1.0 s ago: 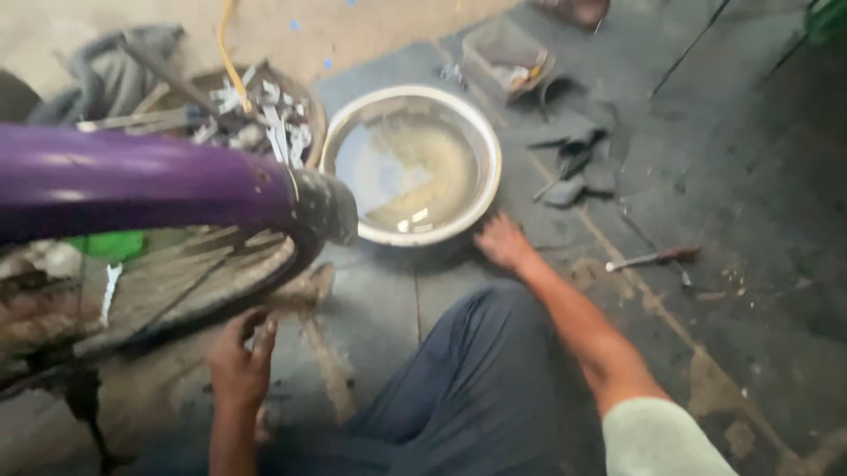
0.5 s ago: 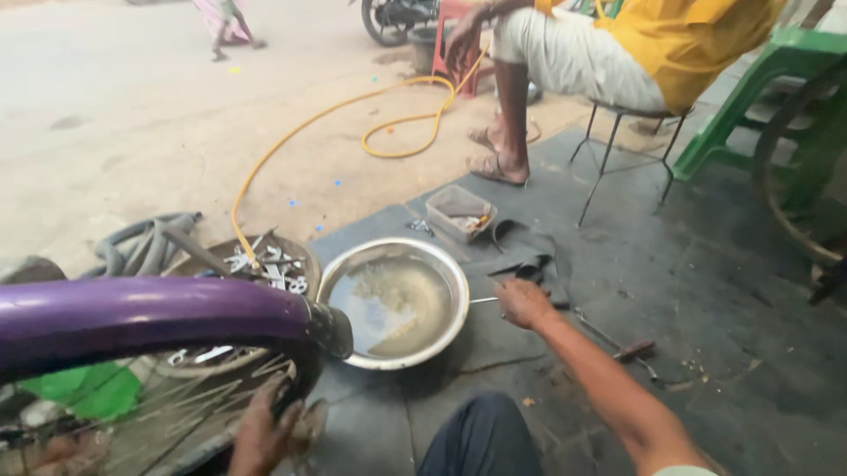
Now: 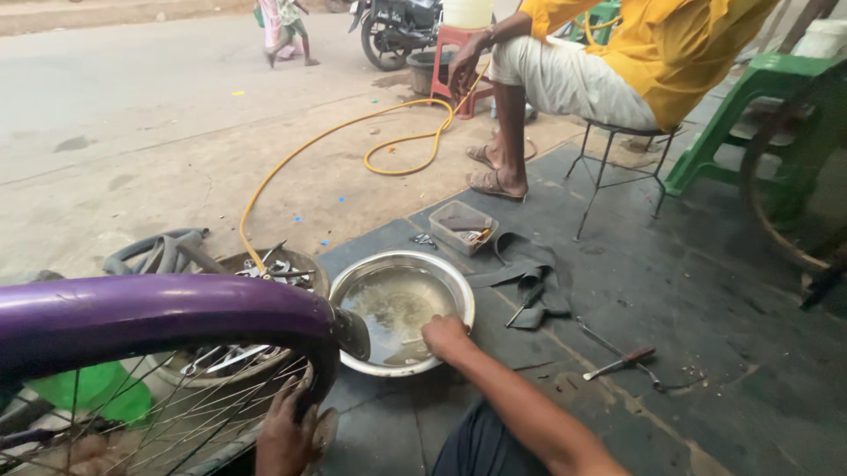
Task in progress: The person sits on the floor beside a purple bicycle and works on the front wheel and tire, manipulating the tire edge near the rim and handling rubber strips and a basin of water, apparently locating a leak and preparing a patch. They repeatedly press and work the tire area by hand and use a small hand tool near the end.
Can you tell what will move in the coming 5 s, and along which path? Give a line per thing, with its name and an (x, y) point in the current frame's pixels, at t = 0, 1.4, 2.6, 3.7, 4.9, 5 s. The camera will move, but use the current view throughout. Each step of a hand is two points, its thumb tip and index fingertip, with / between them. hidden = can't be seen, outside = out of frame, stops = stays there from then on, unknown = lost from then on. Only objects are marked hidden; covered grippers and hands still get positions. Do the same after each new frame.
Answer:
screwdriver with reddish-brown handle: (421, 340) (292, 435) (266, 437) (382, 400) (331, 467) (305, 444)
bicycle wheel with black tire: (112, 423) (83, 429) (110, 443) (89, 439) (50, 468) outside
left hand: (316, 404)/(301, 380) (301, 411)/(296, 378) (312, 398)/(317, 391) (318, 405)/(306, 393) (286, 420)/(269, 391) (249, 405)/(214, 380)
right hand: (429, 337)/(429, 334) (291, 439)/(283, 439) (277, 430)/(263, 417) (383, 415)/(396, 412) (322, 463)/(321, 465) (299, 439)/(298, 438)

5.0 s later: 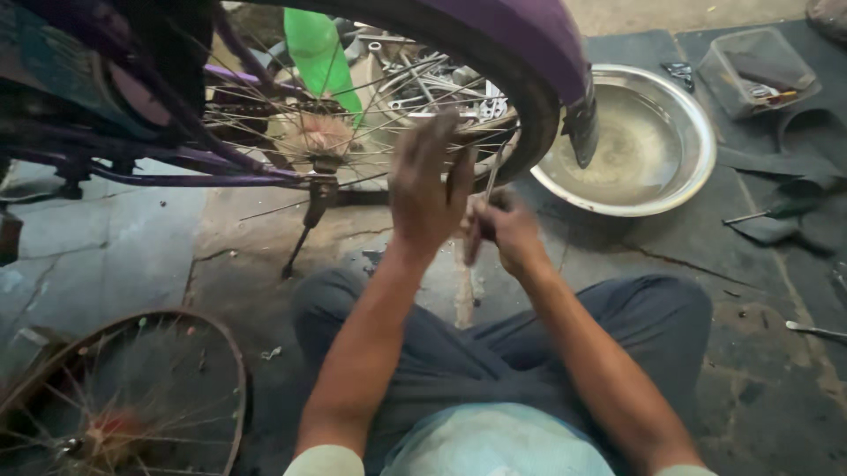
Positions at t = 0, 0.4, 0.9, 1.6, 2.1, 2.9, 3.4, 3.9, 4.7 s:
screwdriver with reddish-brown handle: (482, 212) (476, 176) (539, 179) (481, 248) (426, 179) (496, 181) (535, 181) (563, 156) (528, 229)
bicycle wheel with black tire: (326, 116) (328, 116) (325, 117) (333, 129) (338, 129) (339, 122) (325, 109) (311, 108) (341, 121)
left hand: (473, 145)/(457, 104) (523, 95)/(490, 76) (531, 88)/(492, 67) (531, 90)/(492, 57) (532, 91)/(492, 60) (531, 87)/(490, 80) (512, 80)/(485, 67) (430, 13)/outside (478, 186)/(454, 150)
right hand: (479, 204)/(477, 204) (458, 173)/(462, 171) (527, 179)/(522, 183) (481, 233)/(472, 242) (457, 162)/(438, 157) (547, 166)/(536, 158) (529, 192)/(536, 187) (564, 178)/(571, 169) (525, 222)/(516, 226)

